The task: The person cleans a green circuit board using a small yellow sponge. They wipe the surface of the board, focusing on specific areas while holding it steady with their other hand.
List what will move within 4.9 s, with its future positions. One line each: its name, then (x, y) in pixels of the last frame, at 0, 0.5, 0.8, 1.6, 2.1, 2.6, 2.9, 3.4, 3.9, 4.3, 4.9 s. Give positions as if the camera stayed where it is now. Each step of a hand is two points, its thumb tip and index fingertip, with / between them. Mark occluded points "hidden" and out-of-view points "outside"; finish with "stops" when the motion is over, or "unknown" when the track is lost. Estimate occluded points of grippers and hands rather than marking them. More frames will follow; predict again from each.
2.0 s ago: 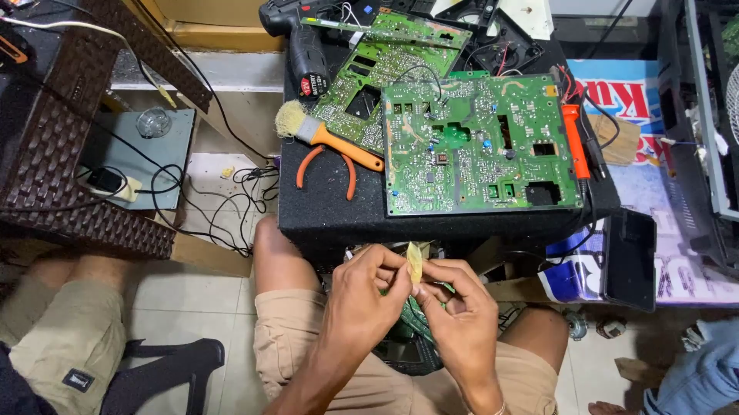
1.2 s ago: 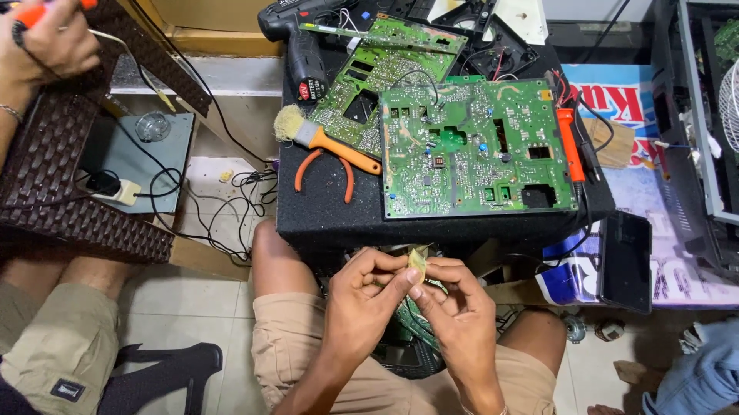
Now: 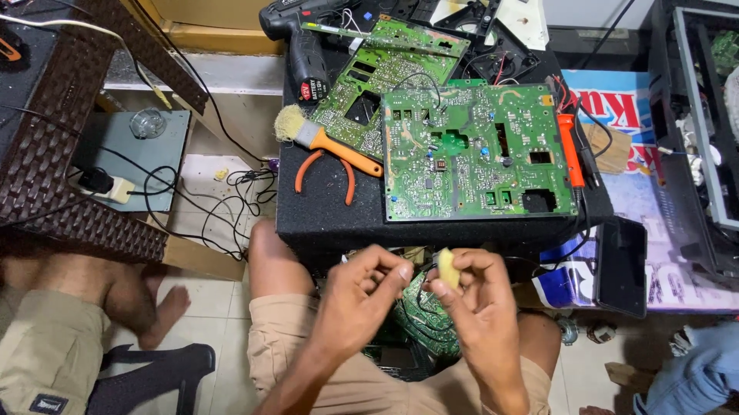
small yellow sponge: (447, 269) (542, 210) (536, 135) (473, 87) (467, 81) (500, 63) (495, 72) (478, 79) (444, 108) (417, 132) hidden
left hand: (410, 272)/(411, 278) (393, 127)/(395, 138) (419, 71)/(414, 78) (455, 65)/(445, 78) (450, 55)/(441, 68) (444, 52)/(434, 63) (432, 49)/(424, 57) (429, 52)/(422, 61) stops
right hand: (436, 286)/(454, 265) (528, 220)/(529, 178) (537, 137)/(527, 113) (472, 87)/(471, 80) (469, 77)/(460, 75) (509, 59)/(499, 53) (491, 72)/(489, 68) (474, 77)/(469, 74) (418, 115)/(415, 107) (405, 139)/(401, 134) (395, 157)/(391, 150)

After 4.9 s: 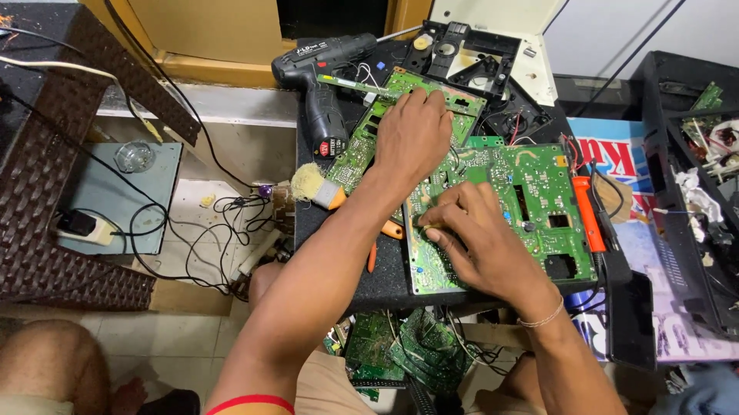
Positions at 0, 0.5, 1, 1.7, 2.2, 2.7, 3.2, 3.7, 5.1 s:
right hand: (424, 233)/(420, 225) (421, 238)/(417, 233) (422, 228)/(420, 222) (446, 201)/(451, 199) (449, 193)/(452, 189) (452, 189)/(456, 185) (453, 187)/(459, 184) (456, 187)/(454, 177) (577, 227)/(580, 216)

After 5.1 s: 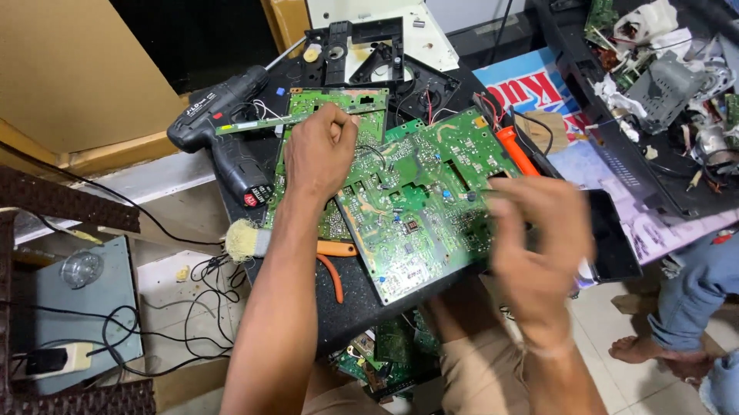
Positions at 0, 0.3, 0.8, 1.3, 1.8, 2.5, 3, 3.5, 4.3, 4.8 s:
small yellow sponge: hidden (561, 206) (542, 243) (551, 236) (499, 213) (463, 167) (488, 187) (473, 202) (481, 208) (466, 200)
left hand: (350, 123)/(351, 135) (353, 121)/(347, 134) (354, 121)/(347, 138) (441, 136)/(443, 144) (499, 177)/(500, 208) (475, 168)/(465, 173) (490, 187)/(495, 183) (483, 205)/(480, 197) (492, 210)/(479, 208) (487, 213)/(476, 216)
right hand: (494, 194)/(492, 184) (555, 215)/(569, 187) (540, 239)/(535, 223) (573, 245)/(533, 213) (517, 209)/(505, 203) (581, 197)/(577, 184) (528, 213)/(508, 202) (506, 236)/(503, 221) (516, 233)/(506, 215) (514, 234)/(502, 216)

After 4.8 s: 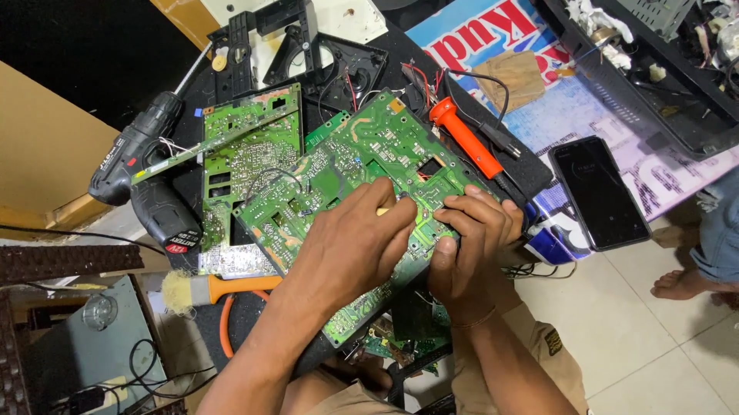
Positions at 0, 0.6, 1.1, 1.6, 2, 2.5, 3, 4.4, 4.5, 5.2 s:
left hand: (411, 222)/(398, 228) (405, 224)/(400, 230) (406, 225)/(400, 231) (401, 219)/(395, 230) (401, 222)/(397, 233) (400, 223)/(400, 231) (399, 222)/(397, 233) (402, 230)/(404, 230) (399, 227)/(402, 225) (398, 216)/(389, 211)
right hand: (445, 242)/(437, 217) (446, 247)/(437, 218) (448, 247)/(435, 218) (452, 245)/(435, 220) (450, 243)/(435, 220) (449, 244)/(436, 221) (448, 245)/(433, 222) (442, 250)/(433, 221) (438, 251)/(438, 221) (411, 270)/(417, 241)

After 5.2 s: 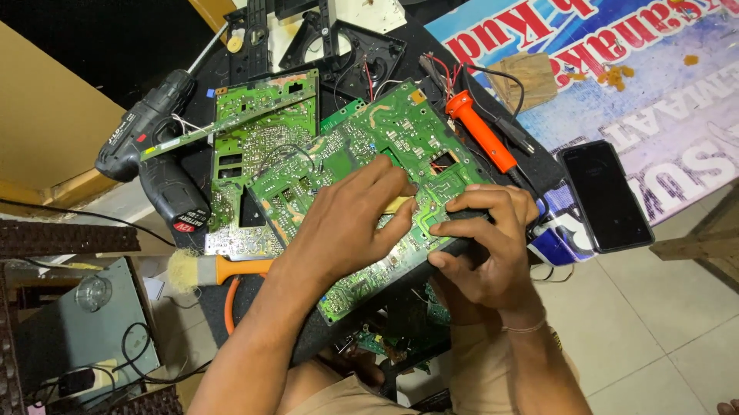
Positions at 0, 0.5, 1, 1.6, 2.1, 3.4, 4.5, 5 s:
small yellow sponge: (397, 205) (399, 211) (392, 204) (383, 196) stops
large green circuit board with blue components: (374, 198) (374, 181) (371, 170) (371, 174) (368, 175) stops
left hand: (414, 204)/(405, 199) (413, 212)/(403, 209) (411, 196)/(398, 206) (402, 195)/(395, 205) (409, 204)/(401, 211) (402, 211)/(400, 210) stops
right hand: (424, 259)/(430, 231) (417, 243)/(433, 221) (411, 237)/(433, 221) (413, 234)/(433, 221) (412, 237)/(434, 224) stops

